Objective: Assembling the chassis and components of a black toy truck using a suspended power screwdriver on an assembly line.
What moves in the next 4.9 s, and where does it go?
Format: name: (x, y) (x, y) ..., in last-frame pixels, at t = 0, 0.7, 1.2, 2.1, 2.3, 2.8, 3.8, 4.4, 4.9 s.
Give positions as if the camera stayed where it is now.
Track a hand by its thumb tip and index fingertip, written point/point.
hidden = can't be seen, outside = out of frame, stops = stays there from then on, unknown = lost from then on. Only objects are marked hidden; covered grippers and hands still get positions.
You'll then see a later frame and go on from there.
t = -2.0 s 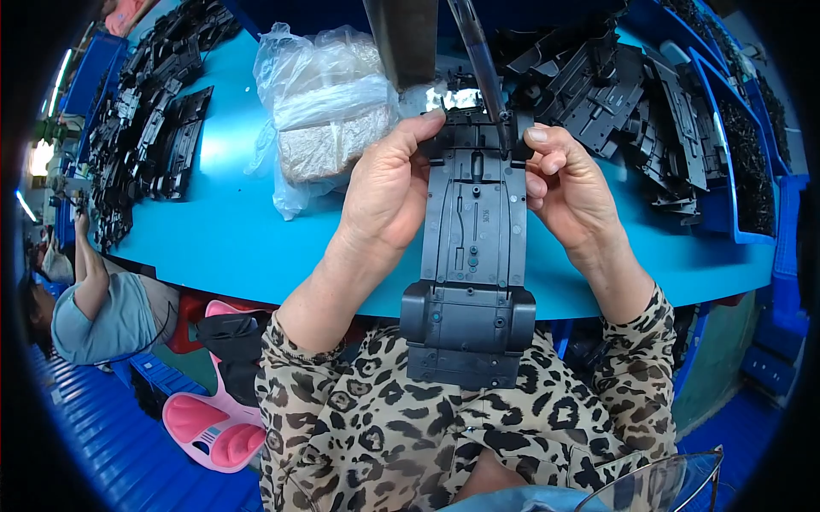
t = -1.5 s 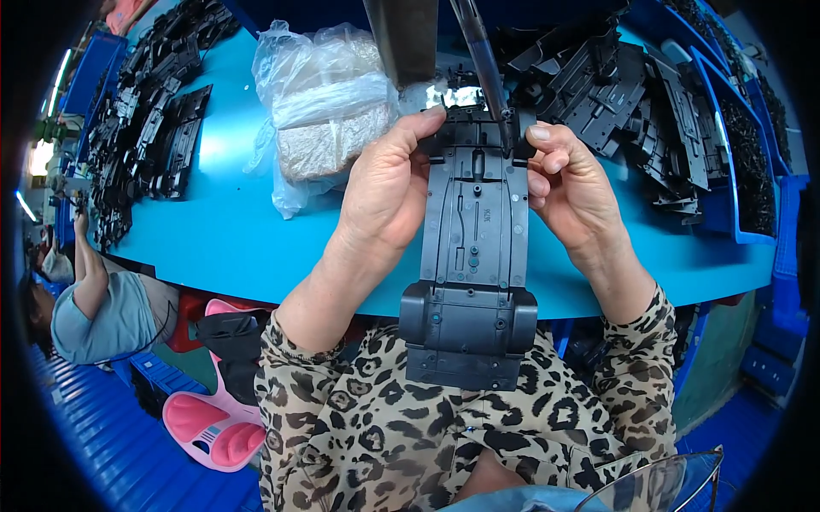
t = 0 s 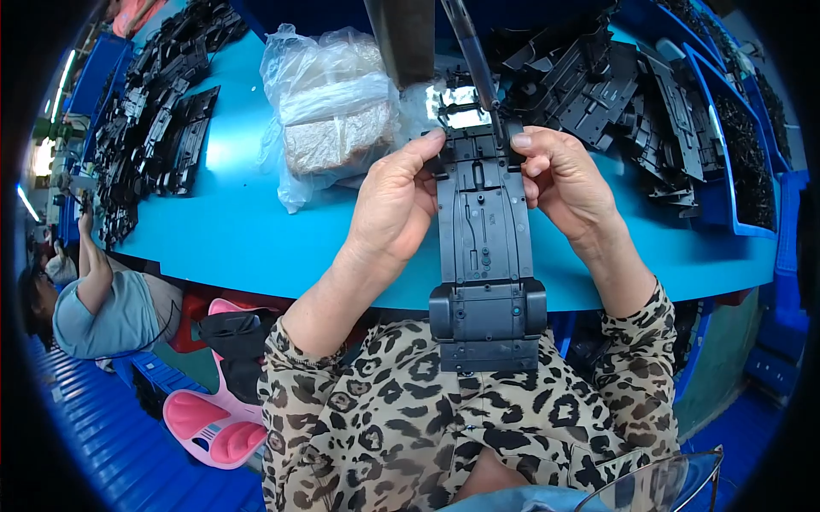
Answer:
black toy truck chassis: (484, 237) (536, 252) (544, 252) stops
left hand: (430, 133)/(453, 137) (468, 163)/(499, 171) (473, 163)/(505, 174) (472, 156)/(505, 168) stops
right hand: (520, 140)/(522, 150) (559, 152)/(569, 167) (575, 154)/(555, 161) (578, 153)/(556, 158) (579, 153)/(558, 158) (581, 153)/(562, 161) (580, 152)/(560, 156) stops

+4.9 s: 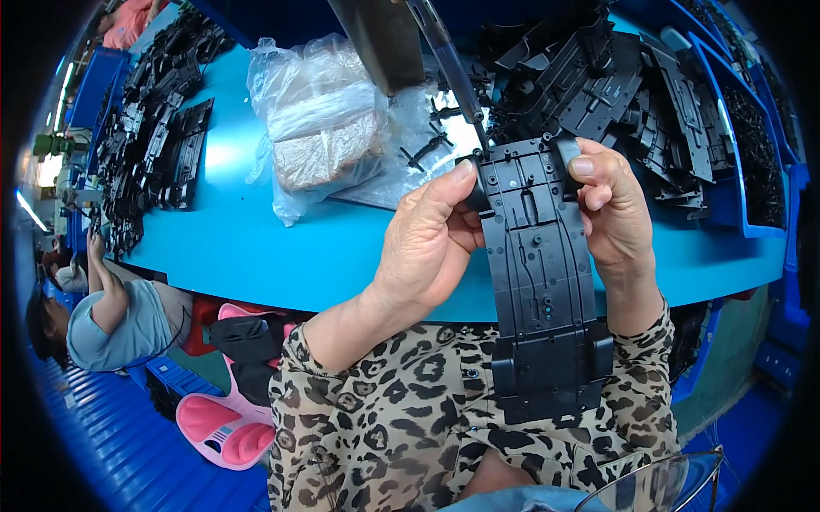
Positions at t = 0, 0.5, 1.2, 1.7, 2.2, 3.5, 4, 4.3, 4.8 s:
black toy truck chassis: (541, 271) (536, 272) (541, 272) (542, 272) (547, 272) (538, 251) (542, 240) stops
right hand: (575, 158)/(555, 163) (574, 157)/(557, 167) (577, 158)/(567, 170) (581, 156)/(570, 168) (585, 156)/(561, 159) (561, 125)/(578, 154) (563, 113)/(577, 136) stops

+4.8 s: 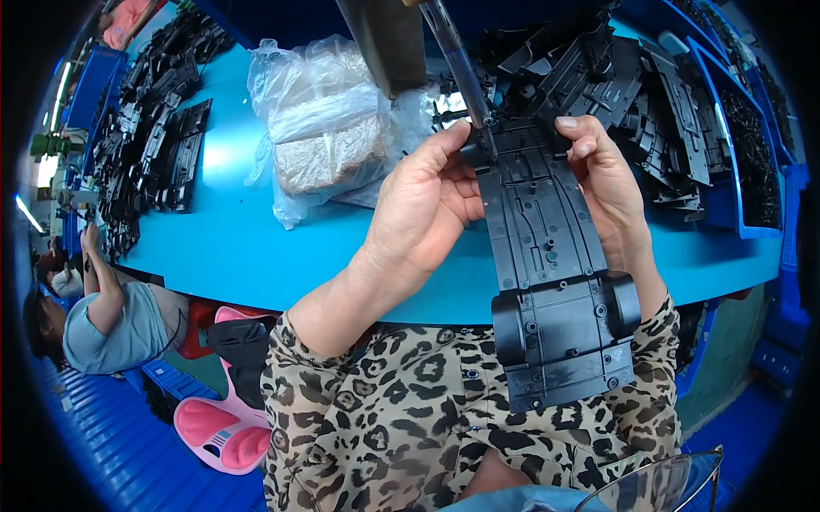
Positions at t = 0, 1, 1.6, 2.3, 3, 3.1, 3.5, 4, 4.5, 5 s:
black toy truck chassis: (547, 246) (551, 246) (550, 248) (555, 248) (555, 247) (556, 247) (550, 245) (531, 250) (509, 260) (328, 216)
left hand: (451, 123)/(480, 134) (453, 123)/(485, 132) (454, 124)/(483, 131) (452, 122)/(485, 135) (453, 123)/(479, 136) (453, 122)/(479, 137) (455, 122)/(477, 136) (448, 145)/(473, 158) (443, 175)/(466, 189) (223, 214)/(240, 203)
right hand: (567, 118)/(580, 138) (567, 118)/(584, 136) (571, 118)/(584, 134) (569, 122)/(579, 130) (564, 122)/(578, 131) (565, 122)/(577, 131) (565, 120)/(566, 124) (551, 136)/(562, 154) (538, 156)/(527, 162) (522, 163)/(491, 182)

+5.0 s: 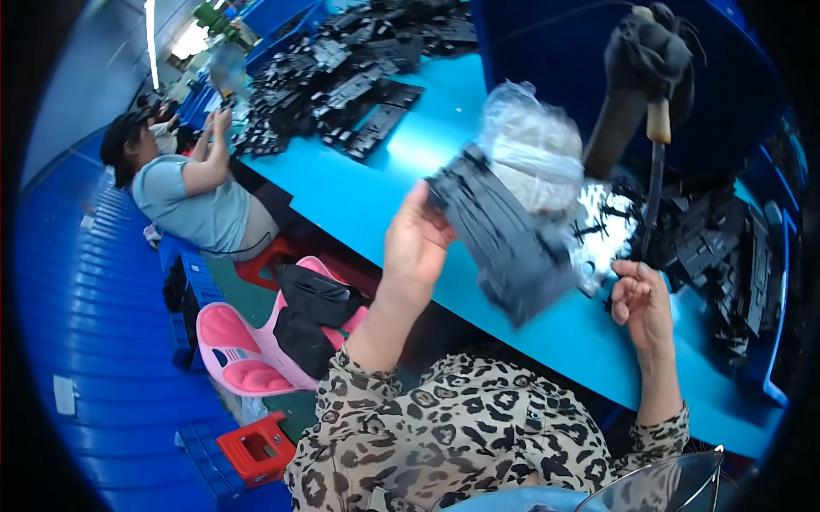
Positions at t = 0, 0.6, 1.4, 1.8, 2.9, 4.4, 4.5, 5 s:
black toy truck chassis: (679, 230) (679, 230) (679, 230) (701, 220) (604, 312) (591, 329) (597, 333) (603, 337)
small black plastic axle piece: hidden hidden hidden hidden hidden (653, 290) (634, 294) (627, 289)
left hand: (420, 183)/(438, 184) (339, 113)/(352, 111) (526, 244)/(546, 251) (549, 258)/(566, 266) (573, 279)/(592, 304) (591, 294)/(600, 268) (597, 299)/(605, 271) (603, 306)/(606, 271)
right hand: (646, 264)/(619, 270) (634, 276)/(622, 275) (723, 279)/(729, 278) (672, 260)/(675, 222) (669, 351)/(664, 340) (666, 294)/(662, 277) (648, 304)/(644, 291) (634, 304)/(639, 291)

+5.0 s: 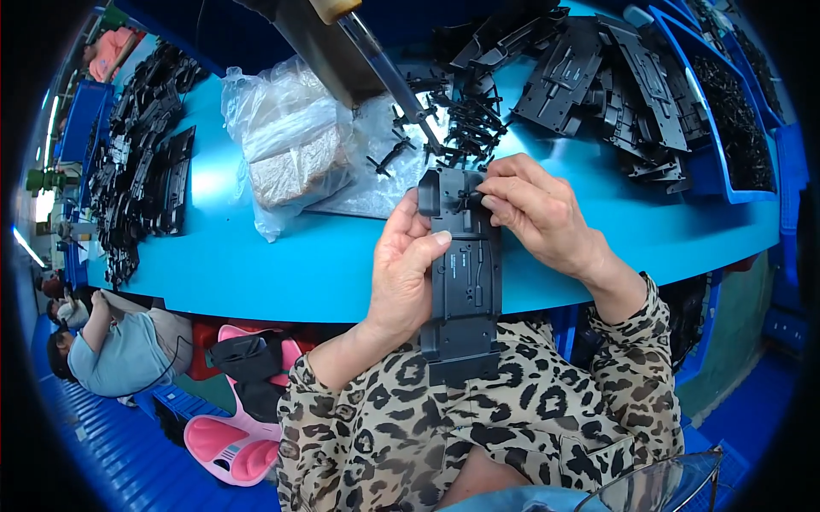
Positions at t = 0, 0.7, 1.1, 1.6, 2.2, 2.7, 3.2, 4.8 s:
black toy truck chassis: (461, 274) (470, 281) (475, 282) (475, 283) (476, 283) (476, 283) (475, 287) (454, 289)
small black plastic axle piece: (471, 196) (471, 199) (478, 202) (477, 203) (476, 204) (477, 202) hidden (456, 216)
left hand: (447, 234)/(437, 189) (464, 245)/(454, 194) (469, 246)/(465, 196) (469, 246)/(467, 194) (468, 253)/(461, 195) (469, 248)/(463, 195) (463, 240)/(458, 199) (435, 231)/(431, 209)
right hand: (491, 208)/(489, 189) (493, 215)/(483, 194) (487, 217)/(487, 191) (488, 217)/(486, 189) (487, 223)/(481, 193) (487, 222)/(485, 195) (492, 232)/(483, 203) (487, 227)/(479, 206)

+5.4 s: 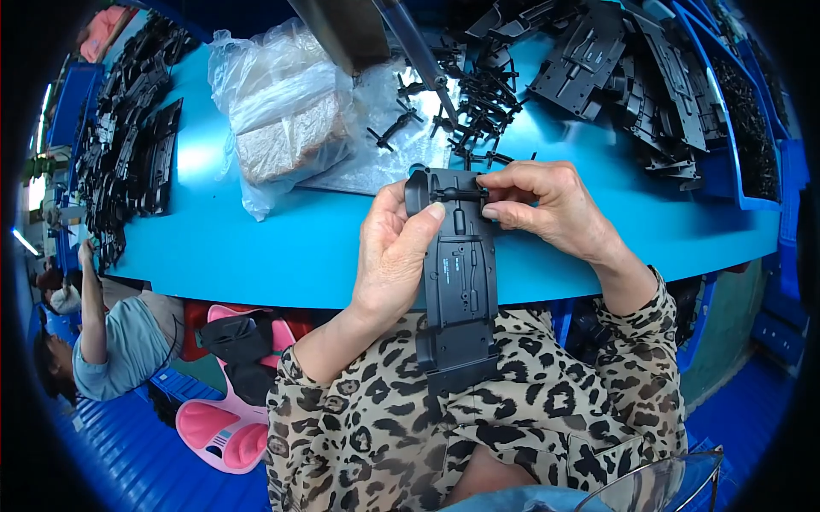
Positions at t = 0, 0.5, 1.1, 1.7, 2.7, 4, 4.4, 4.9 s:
black toy truck chassis: (457, 278) (457, 277) (458, 279) (458, 279) (491, 275) (494, 262) (490, 267) (487, 263)
small black plastic axle piece: (459, 195) (456, 194) (456, 200) (455, 197) (495, 194) hidden hidden hidden
left hand: (439, 209)/(434, 187) (435, 210)/(433, 183) (436, 212)/(435, 188) (435, 213)/(435, 188) (484, 216)/(464, 152) (448, 201)/(461, 210) (440, 200)/(456, 202) (425, 191)/(438, 190)
right hand: (495, 212)/(486, 184) (494, 215)/(485, 183) (494, 220)/(487, 192) (492, 220)/(484, 193) (496, 275)/(504, 179) (517, 185)/(493, 169) (511, 181)/(490, 176) (505, 162)/(492, 159)

